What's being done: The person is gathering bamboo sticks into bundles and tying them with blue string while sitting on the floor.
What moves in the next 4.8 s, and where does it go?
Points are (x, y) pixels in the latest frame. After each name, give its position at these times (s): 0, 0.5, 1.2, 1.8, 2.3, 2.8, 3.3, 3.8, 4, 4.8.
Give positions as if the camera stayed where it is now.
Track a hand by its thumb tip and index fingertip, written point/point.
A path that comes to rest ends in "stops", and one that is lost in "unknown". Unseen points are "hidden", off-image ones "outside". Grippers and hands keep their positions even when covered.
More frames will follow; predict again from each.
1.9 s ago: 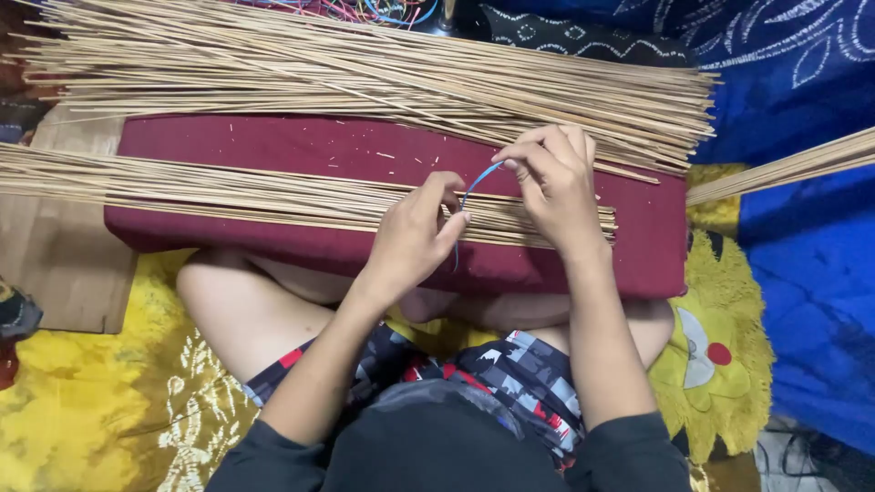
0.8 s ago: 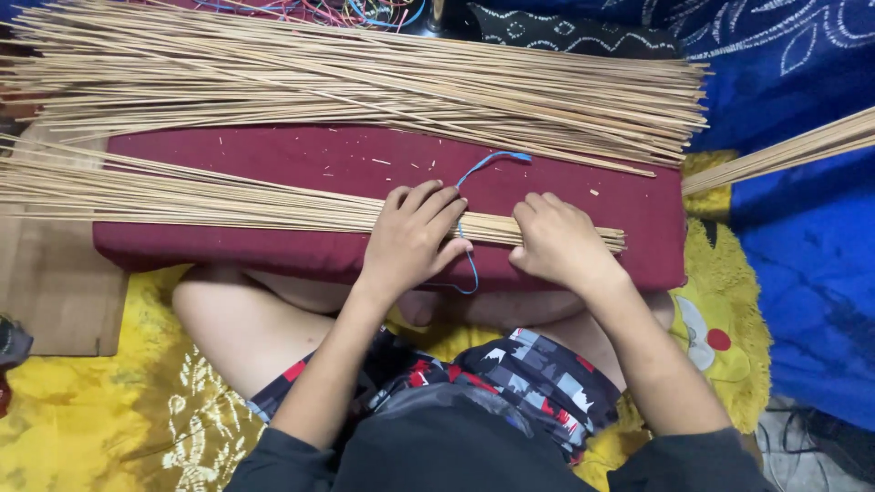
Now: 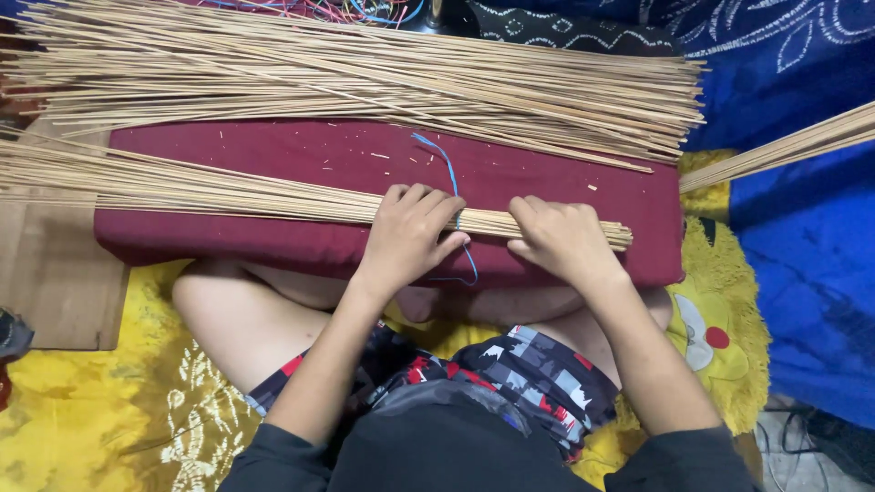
small bundle of bamboo sticks: (312, 202) (337, 194) (317, 192) (311, 178) (308, 185) (308, 185) (302, 187) (292, 182) stops
blue string: (458, 219) (463, 214) (455, 213) (460, 235) (461, 233) (456, 243) (436, 223) (452, 189) (456, 175) (447, 179)
left hand: (468, 235)/(463, 202) (456, 224)/(464, 189) (440, 220)/(454, 189) (441, 217)/(451, 191) (438, 220)/(444, 193) (442, 232)/(445, 184) (430, 221)/(436, 219) (447, 187)/(456, 173) (464, 202)/(459, 185) (457, 193)/(441, 213)
right hand: (516, 246)/(527, 218) (501, 218)/(490, 181) (496, 223)/(467, 183) (485, 231)/(471, 202) (482, 241)/(458, 207) (459, 231)/(454, 229) (459, 236)/(458, 234) (471, 202)/(472, 203) (464, 178)/(468, 177) (444, 171)/(441, 156)

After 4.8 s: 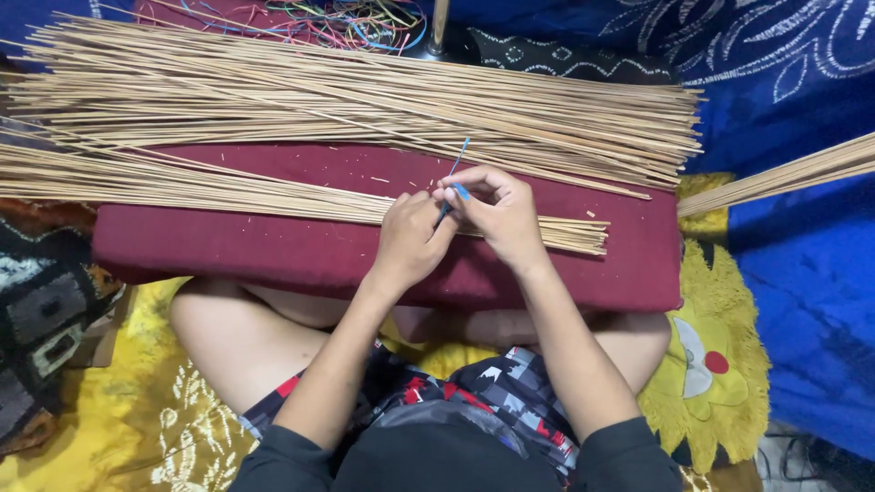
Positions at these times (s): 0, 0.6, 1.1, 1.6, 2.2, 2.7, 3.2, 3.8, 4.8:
small bundle of bamboo sticks: (295, 201) (295, 199) (303, 202) (305, 202) (308, 210) (316, 212) (307, 213) (297, 220) (298, 217)
blue string: (448, 200) (448, 192) (453, 189) (455, 201) (460, 225) (448, 227) (447, 227) (448, 230) (446, 221)
left hand: (458, 213)/(442, 232) (456, 208)/(454, 220) (463, 214)/(451, 218) (448, 210)/(441, 211) (439, 221)/(435, 219) (431, 220)/(439, 209) (429, 219)/(439, 211) (438, 226)/(444, 224) (430, 216)/(415, 223)
right hand: (445, 192)/(443, 177) (449, 174)/(447, 155) (452, 170)/(442, 165) (492, 213)/(491, 170) (533, 243)/(528, 212) (658, 212)/(614, 177) (550, 240)/(543, 210) (535, 261)/(553, 232) (553, 252)/(571, 243)

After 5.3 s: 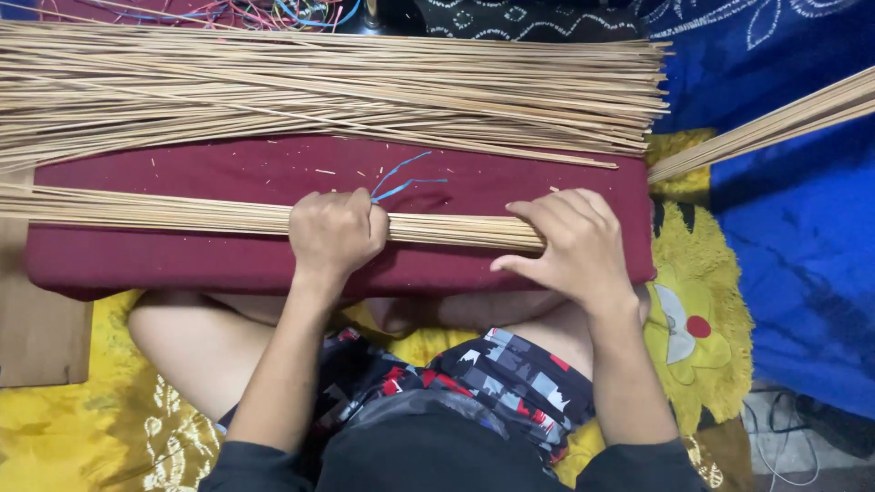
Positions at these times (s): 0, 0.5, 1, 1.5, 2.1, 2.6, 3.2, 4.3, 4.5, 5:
small bundle of bamboo sticks: (257, 220) (252, 225) (243, 225) (236, 229) (242, 222) (240, 227) (229, 232) (233, 230) (232, 227) (224, 225)
blue string: (386, 194) (371, 192) (370, 186) (383, 193) (377, 185) (380, 188) (382, 204) (400, 193) (388, 193) (410, 191)
left hand: (363, 206)/(356, 220) (351, 211)/(345, 228) (349, 205)/(346, 223) (360, 206)/(352, 223) (356, 204)/(351, 220) (360, 205)/(356, 222) (369, 203)/(363, 208) (404, 197)/(411, 224) (408, 201)/(417, 198) (409, 194)/(401, 192)
right hand: (487, 259)/(511, 210) (619, 195)/(539, 164) (496, 243)/(489, 204) (502, 236)/(502, 215) (590, 175)/(511, 148) (569, 181)/(522, 153) (427, 234)/(417, 208) (421, 224)/(408, 200) (413, 224)/(414, 218) (418, 204)/(410, 209)

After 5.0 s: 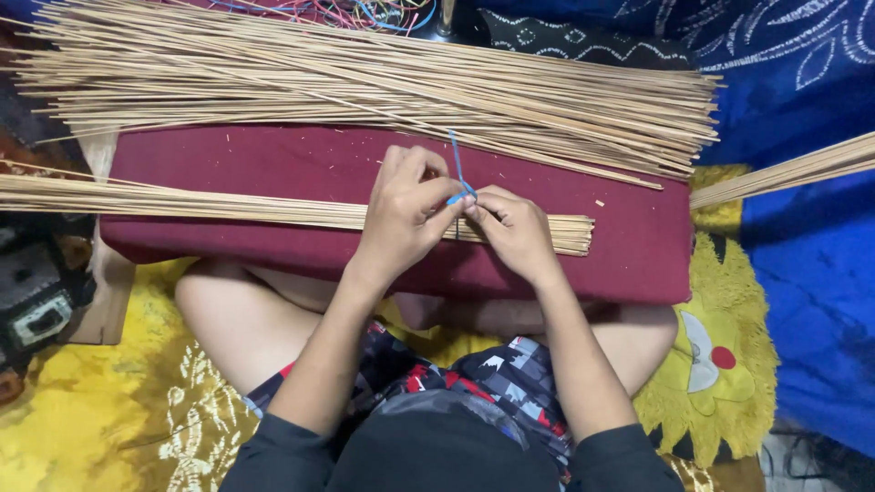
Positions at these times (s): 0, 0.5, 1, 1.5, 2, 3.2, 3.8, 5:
blue string: (465, 195) (467, 198) (460, 196) (459, 199) (466, 202) (455, 216) (457, 219) (461, 227)
left hand: (467, 199)/(460, 196) (472, 176)/(463, 182) (466, 167)/(453, 173) (468, 164)/(460, 162) (463, 227)/(445, 219) (453, 226)/(447, 229) (450, 227)/(447, 228) (445, 254)/(438, 259)
right hand: (468, 209)/(459, 214) (463, 221)/(465, 215) (464, 224)/(465, 231) (461, 227)/(462, 225) (465, 217)/(464, 214) (461, 237)/(465, 225) (477, 220)/(467, 214) (493, 179)/(505, 188)

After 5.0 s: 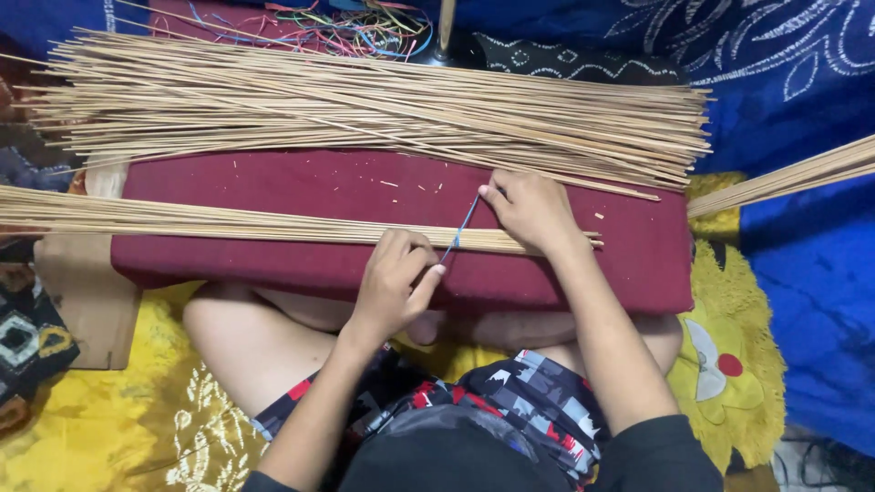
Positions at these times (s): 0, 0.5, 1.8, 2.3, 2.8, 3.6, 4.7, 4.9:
small bundle of bamboo sticks: (290, 228) (306, 224) (313, 224) (319, 225) (307, 225) stops
left hand: (442, 264)/(435, 269) (446, 237)/(446, 255) (400, 228)/(386, 212) (444, 245)/(443, 224) (446, 245)/(433, 222) (454, 251)/(453, 269) (448, 234)/(452, 215) (452, 237)/(448, 221)
right hand: (488, 191)/(500, 200) (457, 159)/(460, 181) (474, 191)/(483, 167) (633, 209)/(564, 193) (507, 223)/(501, 217) (475, 174)/(461, 175) (446, 169)/(433, 174) (452, 162)/(436, 163)

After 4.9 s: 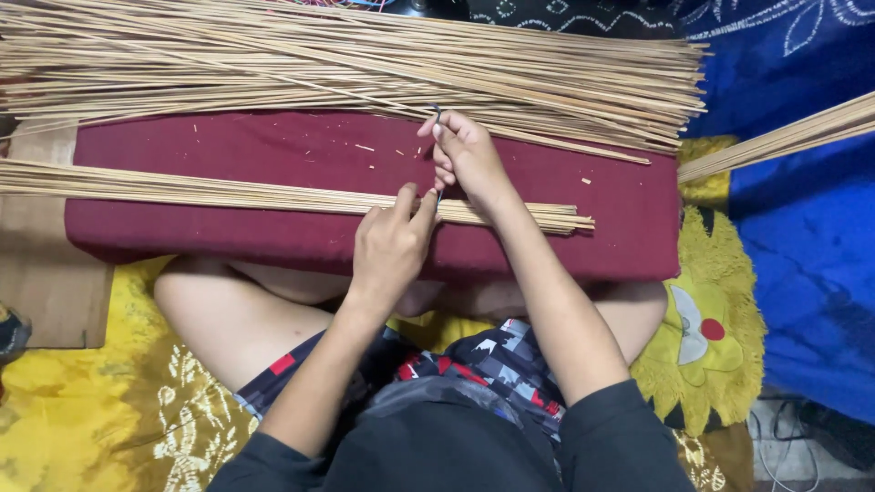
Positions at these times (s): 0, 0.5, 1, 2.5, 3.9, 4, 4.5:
left hand: (438, 210)/(434, 192) (432, 210)/(436, 196) (429, 210)/(435, 197) (442, 221)/(442, 200) (428, 214)/(422, 220) (430, 219)/(423, 227) (431, 226)/(432, 233)
right hand: (438, 128)/(420, 129) (648, 184)/(588, 155) (506, 234)/(506, 201) (572, 208)/(544, 180) (449, 217)/(450, 204) (450, 216)/(451, 203) (458, 211)/(453, 203)

